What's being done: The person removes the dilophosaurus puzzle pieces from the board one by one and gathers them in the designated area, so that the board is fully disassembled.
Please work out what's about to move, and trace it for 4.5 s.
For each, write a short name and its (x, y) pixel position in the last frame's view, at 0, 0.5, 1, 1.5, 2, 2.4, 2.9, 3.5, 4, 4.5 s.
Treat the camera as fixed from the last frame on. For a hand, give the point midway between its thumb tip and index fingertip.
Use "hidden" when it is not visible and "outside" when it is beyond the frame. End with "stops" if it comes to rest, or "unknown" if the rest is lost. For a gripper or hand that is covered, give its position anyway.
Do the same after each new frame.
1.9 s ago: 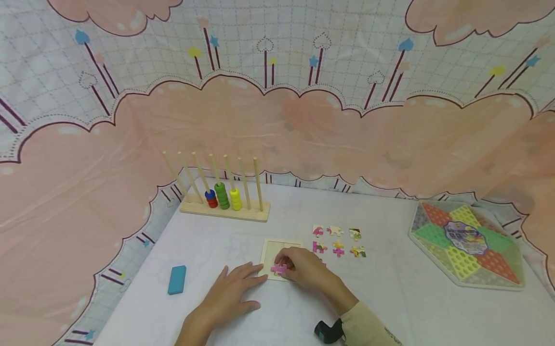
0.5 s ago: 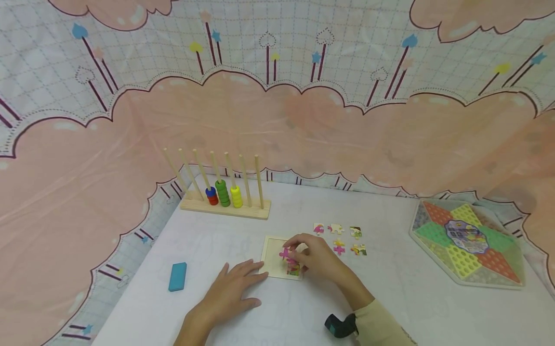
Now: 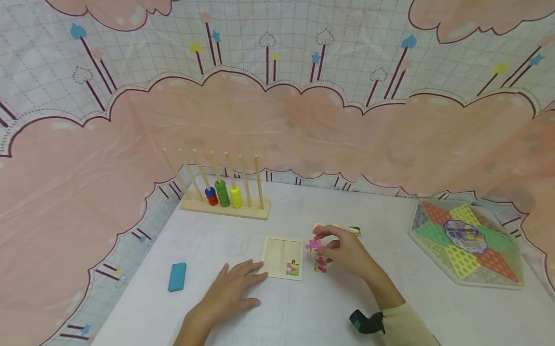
pink puzzle piece: (315, 245) (343, 251) (341, 264) stops
right hand: (309, 243) (339, 255) (336, 265) (334, 267) (335, 267) (335, 267) (335, 268) (325, 254) (300, 260) (285, 266)

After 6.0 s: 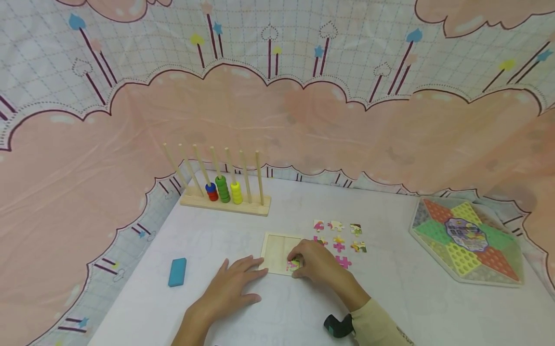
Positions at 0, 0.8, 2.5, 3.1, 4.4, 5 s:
pink and green corner puzzle piece: (295, 263) (294, 264) (358, 247) (362, 265) (362, 264) hidden
right hand: (284, 269) (284, 268) (355, 252) (355, 265) (353, 265) unknown

